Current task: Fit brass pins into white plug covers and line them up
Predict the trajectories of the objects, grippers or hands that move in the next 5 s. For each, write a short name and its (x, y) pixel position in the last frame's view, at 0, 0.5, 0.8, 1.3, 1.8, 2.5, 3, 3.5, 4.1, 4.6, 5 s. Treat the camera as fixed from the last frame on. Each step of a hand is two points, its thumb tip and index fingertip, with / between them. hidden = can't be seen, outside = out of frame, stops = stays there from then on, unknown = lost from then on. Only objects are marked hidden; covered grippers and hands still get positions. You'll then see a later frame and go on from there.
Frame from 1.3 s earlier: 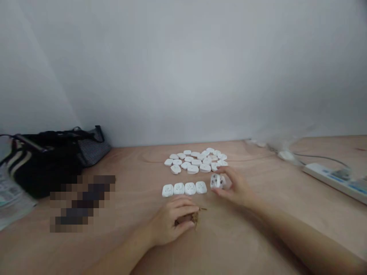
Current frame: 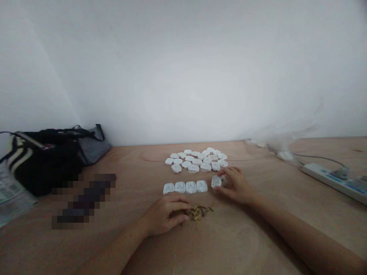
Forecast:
white plug cover: (223, 180) (221, 183) (229, 181) (223, 203) (217, 209) (224, 204) (229, 188) (224, 186) (227, 183) stops
left hand: (188, 218)/(193, 211) (184, 219)/(182, 220) (190, 218)/(191, 214) (201, 244)/(209, 213) (184, 232)/(188, 209) (196, 226)/(198, 211) (209, 231)/(219, 213) (216, 230)/(224, 208) (198, 200)/(196, 184) (209, 224)/(217, 204) (205, 213)/(208, 191)
right hand: (216, 187)/(218, 178) (222, 191)/(218, 177) (228, 186)/(228, 173) (223, 214)/(213, 191) (219, 224)/(208, 199) (225, 218)/(226, 204) (228, 193)/(224, 182) (227, 192)/(223, 179) (217, 207)/(210, 188) (220, 227)/(209, 193) (216, 228)/(207, 192)

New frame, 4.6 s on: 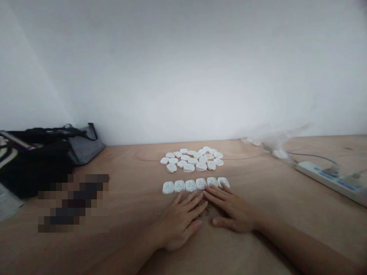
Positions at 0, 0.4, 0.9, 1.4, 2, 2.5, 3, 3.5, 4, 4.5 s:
white plug cover: (168, 187) (168, 187) (170, 186) (168, 185) (198, 207) (203, 199) (202, 201) (201, 205) (202, 204) (202, 202)
brass pin: hidden hidden hidden hidden hidden hidden (185, 203) (197, 205) (199, 202) (200, 202)
left hand: (203, 224)/(211, 204) (199, 214)/(202, 190) (181, 195)/(180, 181) (168, 188)/(169, 174) (199, 218)/(197, 191) (187, 223)/(184, 209) (184, 203)/(184, 207) (195, 205)/(195, 209) (197, 204)/(202, 202) (187, 209)/(186, 209)
right hand: (214, 227)/(203, 193) (210, 228)/(202, 192) (210, 218)/(205, 188) (207, 214)/(203, 190) (198, 228)/(192, 198) (203, 209)/(202, 192) (202, 214)/(199, 195) (200, 222)/(197, 199) (201, 218)/(199, 199) (201, 217)/(201, 196)

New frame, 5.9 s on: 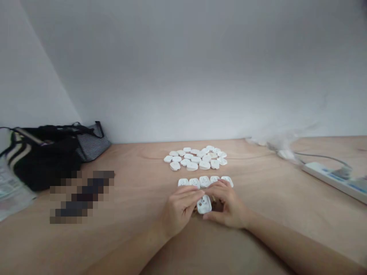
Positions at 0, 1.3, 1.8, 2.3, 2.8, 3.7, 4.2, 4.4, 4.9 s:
white plug cover: (204, 204) (201, 202) (202, 200) (202, 201) (202, 200) (172, 183) stops
white plug cover: (183, 183) (183, 183) (183, 183) (183, 183) (183, 183) (183, 183) (183, 183) (184, 184) (206, 199)
brass pin: hidden (218, 202) (212, 196) (206, 201) (205, 199) hidden hidden hidden hidden
left hand: (197, 199)/(207, 195) (204, 216)/(202, 195) (204, 214)/(202, 194) (206, 216)/(202, 196) (206, 212)/(204, 193) (173, 190)/(174, 177) (178, 192)/(178, 170) (182, 193)/(187, 172) (201, 211)/(206, 181)
right hand: (204, 220)/(200, 196) (220, 202)/(219, 204) (213, 195)/(208, 196) (206, 201)/(205, 204) (205, 214)/(200, 197) (209, 209)/(203, 193) (210, 210)/(204, 194) (210, 209)/(204, 194) (206, 219)/(201, 190)

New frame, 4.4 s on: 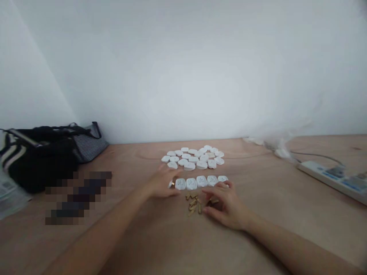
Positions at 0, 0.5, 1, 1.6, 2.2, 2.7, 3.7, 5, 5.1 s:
white plug cover: (180, 184) (199, 199) (205, 200) (203, 199) (203, 198) (202, 199) (201, 203) (205, 197) (204, 197)
brass pin: hidden hidden hidden hidden hidden (189, 192) (197, 200) (203, 195) (202, 195)
left hand: (179, 193)/(184, 173) (197, 211)/(202, 182) (195, 210)/(193, 204) (191, 206)/(191, 207) (193, 205)/(196, 208) (187, 195)/(195, 189) (195, 201)/(197, 201) (200, 214)/(201, 216) (199, 209)/(199, 214)
right hand: (206, 209)/(201, 194) (202, 219)/(197, 190) (205, 212)/(200, 195) (206, 210)/(201, 194) (205, 209)/(202, 192) (204, 209)/(200, 193) (203, 215)/(197, 196) (205, 208)/(205, 192) (205, 208)/(205, 192)

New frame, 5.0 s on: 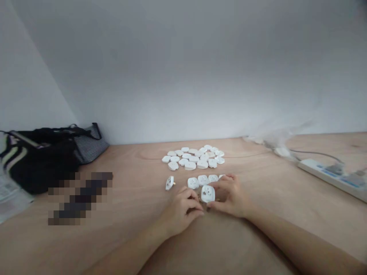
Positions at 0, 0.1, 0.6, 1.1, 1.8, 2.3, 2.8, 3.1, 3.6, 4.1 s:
white plug cover: (208, 194) (208, 194) (208, 195) (207, 196) (204, 200) stops
brass pin: (205, 193) (205, 193) (205, 194) (204, 196) hidden hidden (200, 202) stops
brass pin: hidden hidden hidden (189, 196) (198, 197) stops
left hand: (203, 212)/(204, 214) (202, 207)/(202, 211) (198, 209)/(199, 213) (194, 195)/(194, 200) (202, 191)/(198, 200) (200, 194)/(196, 185) (206, 214)/(204, 192) (204, 215)/(202, 193) stops
right hand: (208, 205)/(208, 190) (208, 206)/(208, 190) (208, 206)/(207, 191) (208, 208)/(205, 192) (205, 214)/(201, 193) (205, 213)/(201, 192) (205, 218)/(199, 192) (216, 203)/(213, 199) (218, 193)/(216, 194) (209, 200)/(207, 201)

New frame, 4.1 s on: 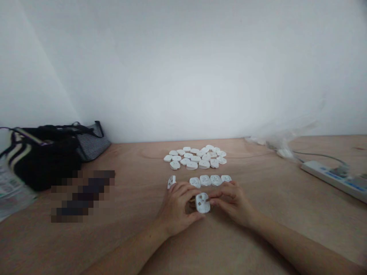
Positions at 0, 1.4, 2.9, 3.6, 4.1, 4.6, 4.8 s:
white plug cover: (202, 202) (211, 181) (182, 180) stops
white plug cover: (195, 183) (195, 183) (213, 197) (206, 204) stops
brass pin: hidden hidden (193, 205) (200, 201) (203, 205) stops
left hand: (206, 217)/(204, 196) (205, 225)/(206, 196) (193, 209)/(194, 207) (196, 201)/(199, 203) (201, 212)/(205, 213) (201, 213)/(207, 214) (202, 213)/(209, 211)
right hand: (210, 201)/(208, 201) (211, 189)/(210, 179) (211, 209)/(211, 191) (204, 220)/(201, 199) stops

